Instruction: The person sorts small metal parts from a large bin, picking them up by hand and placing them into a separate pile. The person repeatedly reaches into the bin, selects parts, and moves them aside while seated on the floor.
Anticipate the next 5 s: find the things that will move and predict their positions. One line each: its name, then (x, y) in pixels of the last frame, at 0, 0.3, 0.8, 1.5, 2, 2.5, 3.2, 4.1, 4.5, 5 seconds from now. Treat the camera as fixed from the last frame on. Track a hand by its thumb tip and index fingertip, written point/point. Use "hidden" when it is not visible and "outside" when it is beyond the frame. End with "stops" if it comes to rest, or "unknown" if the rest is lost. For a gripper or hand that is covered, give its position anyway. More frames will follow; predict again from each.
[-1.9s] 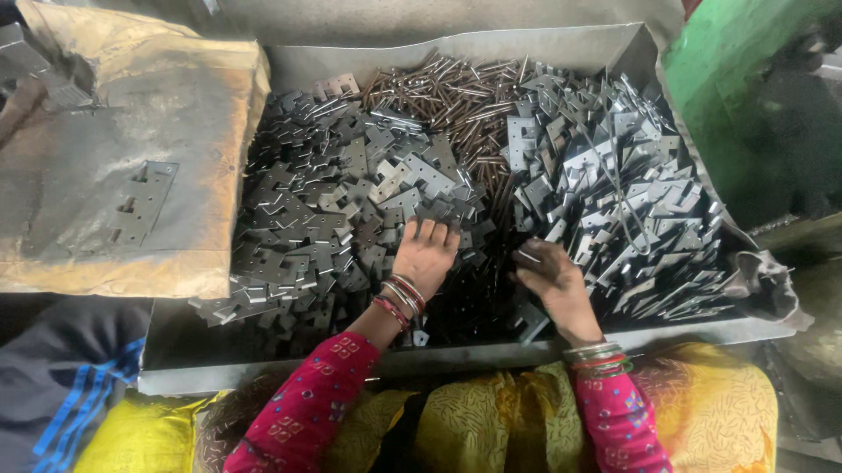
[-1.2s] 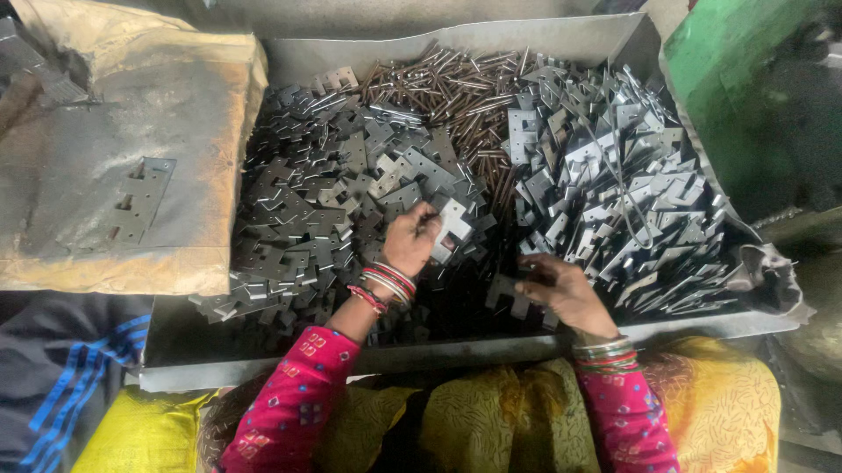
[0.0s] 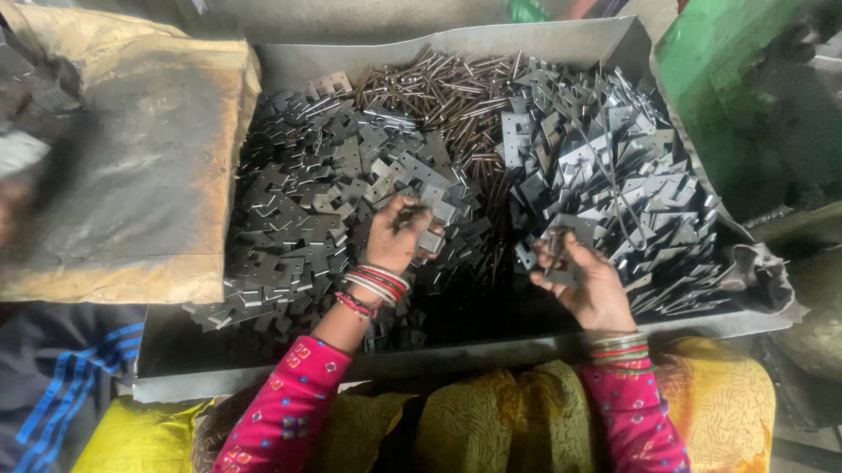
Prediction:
bent metal wire: (614, 184) (614, 184) (614, 184) (614, 184) (614, 184) (614, 184) (558, 176) (616, 169) (572, 191) (456, 211)
two-knuckle steel hinge leaf: (432, 221) (483, 254) (486, 241) (275, 210) (88, 183) (88, 183) hidden hidden hidden hidden
three-knuckle steel hinge leaf: (566, 247) (539, 253) (495, 251) (293, 220) (91, 189) hidden hidden hidden hidden hidden
left hand: (427, 215)/(427, 211) (478, 256)/(475, 242) (482, 273)/(479, 243) (131, 191)/(82, 169) (416, 248)/(415, 248) (417, 245)/(419, 227) (450, 221)/(444, 213) (555, 202)/(555, 188) (498, 222)/(497, 216) (412, 263)/(397, 249)
right hand: (571, 238)/(552, 234) (538, 245)/(525, 237) (511, 249)/(488, 249) (527, 259)/(540, 253) (535, 256)/(546, 250) (568, 229)/(583, 224) (581, 243)/(583, 236) (514, 288)/(528, 290) (547, 288)/(554, 285) (547, 287)/(556, 280)

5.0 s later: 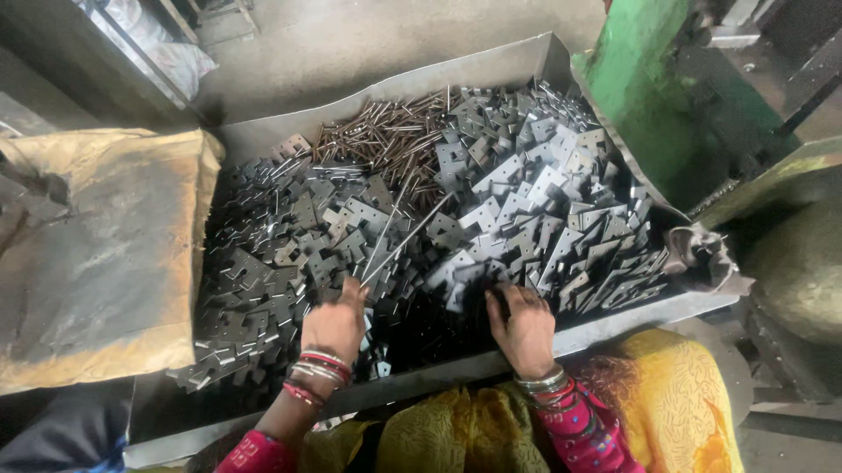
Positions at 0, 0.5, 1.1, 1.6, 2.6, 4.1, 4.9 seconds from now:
bent metal wire: (395, 239) (269, 232) (267, 263) stops
two-knuckle steel hinge leaf: hidden hidden hidden (425, 242) (338, 243) (248, 229) (99, 300)
three-knuckle steel hinge leaf: hidden hidden (476, 249) (485, 269) (429, 277) (239, 237) (71, 306)
left hand: (365, 294)/(352, 284) (255, 276)/(244, 282) (421, 289)/(417, 272) (418, 273)/(414, 263) (321, 268)/(323, 238) (245, 271)/(240, 267) (363, 285)/(363, 274)
right hand: (491, 295)/(500, 287) (466, 281)/(478, 244) (500, 243)/(502, 237) (521, 254)/(515, 259) (429, 285)/(433, 274) (380, 309)/(385, 289) (413, 270)/(413, 252)

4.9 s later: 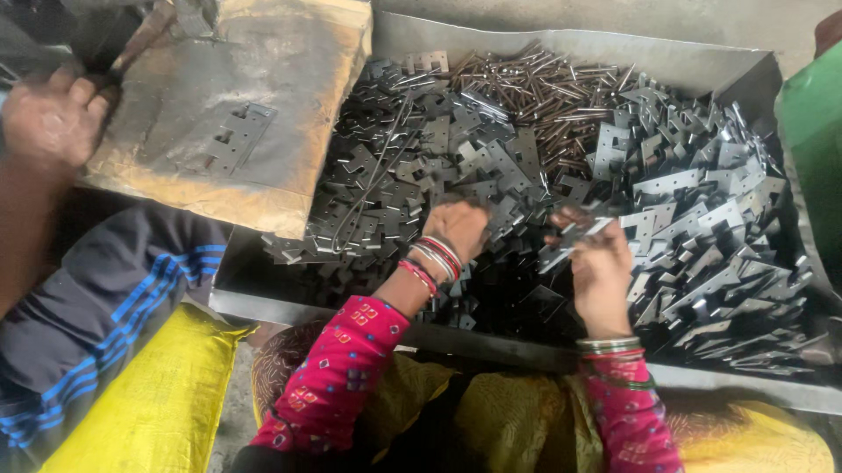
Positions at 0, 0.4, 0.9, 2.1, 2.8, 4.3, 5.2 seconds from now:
two-knuckle steel hinge leaf: hidden hidden hidden (533, 226) (267, 105) (251, 142) (251, 142)
three-knuckle steel hinge leaf: (576, 238) (565, 264) hidden (541, 245) (261, 111) (230, 136) (230, 136)
three-knuckle steel hinge leaf: hidden hidden hidden hidden (549, 277) hidden (567, 271)
left hand: (483, 232)/(485, 222) (482, 231)/(482, 225) (505, 250)/(489, 239) (519, 251)/(518, 230) (261, 139)/(262, 113) (485, 228)/(498, 211) (458, 167)/(461, 166)
right hand: (577, 243)/(580, 224) (541, 267)/(547, 260) (502, 305)/(504, 293) (549, 257)/(527, 250) (556, 276)/(562, 268) (503, 323)/(495, 303) (548, 273)/(547, 267)

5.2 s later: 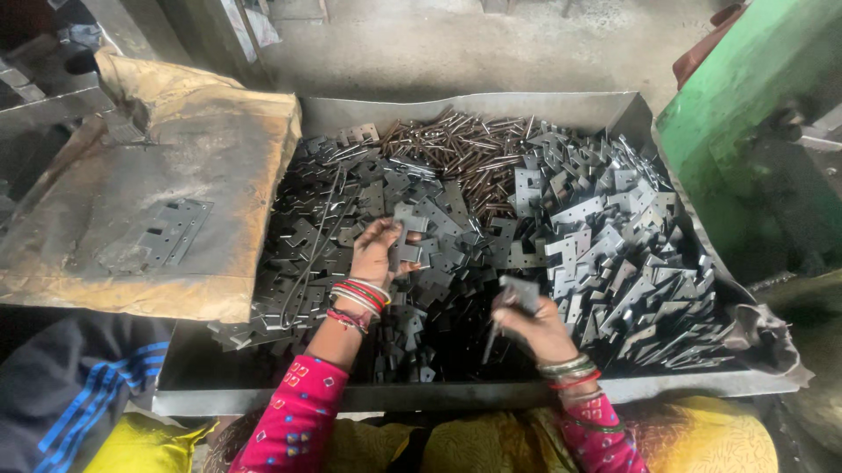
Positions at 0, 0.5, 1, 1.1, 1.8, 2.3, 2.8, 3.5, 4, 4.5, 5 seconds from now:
two-knuckle steel hinge leaf: (408, 236) (476, 283) (433, 251) (439, 251) (213, 208) (211, 205) (174, 233) stops
three-knuckle steel hinge leaf: (513, 305) (495, 286) (426, 250) (409, 247) (290, 226) (206, 210) (152, 230) stops
two-knuckle steel hinge leaf: hidden hidden hidden hidden hidden hidden hidden hidden (450, 267) (484, 285) (466, 267)
three-knuckle steel hinge leaf: hidden hidden hidden hidden (518, 304) hidden hidden (482, 339) (524, 310) (501, 290) (458, 269)
left hand: (396, 224)/(399, 222) (486, 312)/(485, 279) (433, 266)/(439, 241) (434, 269)/(440, 245) (246, 220)/(246, 197) (233, 224)/(233, 201) (349, 221)/(344, 214) (449, 286)/(455, 273) (435, 266)/(433, 249) (505, 319)/(487, 287) (450, 280)/(455, 257)
right hand: (495, 310)/(495, 305) (516, 280)/(479, 284) (512, 317)/(527, 303) (520, 318)/(530, 298) (549, 286)/(551, 300) (481, 369)/(463, 344) (479, 378)/(475, 356) (472, 356)/(474, 340) (523, 296)/(511, 293) (517, 284)/(484, 289) (503, 301)/(511, 289)

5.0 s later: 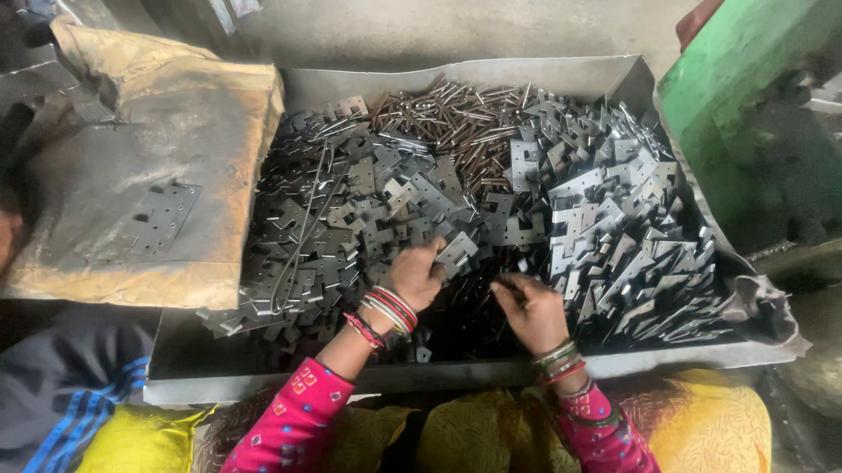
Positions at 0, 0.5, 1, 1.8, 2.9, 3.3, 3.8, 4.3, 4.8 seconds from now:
two-knuckle steel hinge leaf: (457, 254) (205, 192) (136, 220) (141, 232) stops
three-knuckle steel hinge leaf: (449, 256) hidden hidden (153, 221) (153, 221) (153, 221) (153, 221) (153, 221) hidden
two-knuckle steel hinge leaf: hidden hidden hidden hidden (402, 225) (395, 212) (498, 266) (256, 237) (43, 219)
three-knuckle steel hinge leaf: hidden hidden hidden (599, 245) (547, 271) (530, 279) (508, 270) (294, 220) hidden
left hand: (441, 267)/(445, 243) (224, 208)/(228, 186) (130, 200)/(104, 197) (439, 280)/(444, 273) (399, 222)/(400, 209) (392, 204)/(398, 209) (494, 305)/(486, 258) (352, 230)/(351, 200) (78, 227)/(78, 210)
right hand: (496, 286)/(503, 274) (560, 227)/(573, 216) (552, 242)/(570, 234) (611, 279)/(603, 272) (440, 347)/(448, 331) (520, 274)/(512, 269) (515, 265)/(482, 270) (551, 271)/(570, 265) (553, 276)/(567, 276)

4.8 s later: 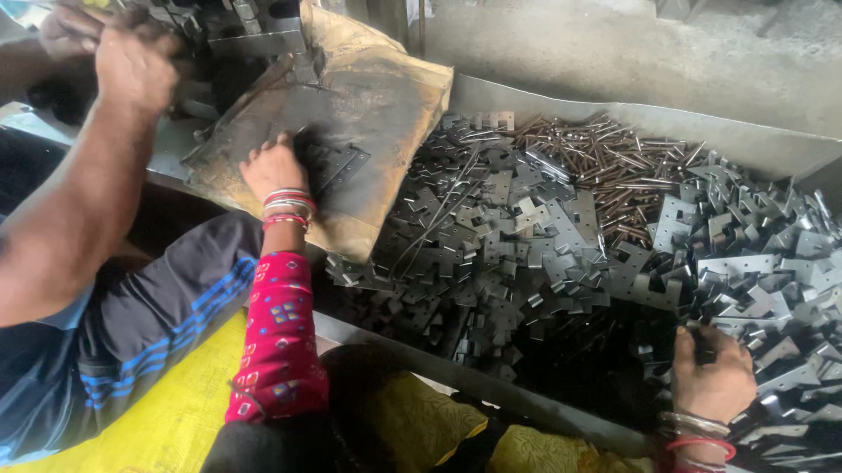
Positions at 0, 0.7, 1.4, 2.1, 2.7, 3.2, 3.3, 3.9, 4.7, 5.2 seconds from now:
two-knuckle steel hinge leaf: (301, 137) (380, 152) (380, 152) (380, 152) (380, 152) (380, 152) (380, 152) (380, 152) hidden hidden
two-knuckle steel hinge leaf: hidden hidden (588, 246) (579, 259) (602, 237) (625, 279) (620, 265) (515, 172) (372, 146) (372, 146)
three-knuckle steel hinge leaf: hidden (695, 347) (596, 335) (639, 337) (683, 340) (620, 282) (613, 263) (506, 174) (358, 139) (358, 139)
left hand: (283, 154)/(286, 141) (519, 271)/(526, 265) (532, 234)/(536, 232) (540, 258)/(534, 239) (551, 230)/(558, 229) (563, 300)/(576, 272) (553, 284)/(566, 256) (447, 202)/(461, 181) (541, 283)/(533, 271) (549, 311)/(553, 300)
right hand: (681, 334)/(699, 340) (768, 343)/(702, 325) (556, 353)/(569, 335) (554, 367)/(558, 357) (670, 320)/(649, 312) (611, 326)/(622, 317) (638, 328)/(661, 326) (631, 335)/(656, 337) (648, 318)/(664, 317) (626, 297)/(628, 293)

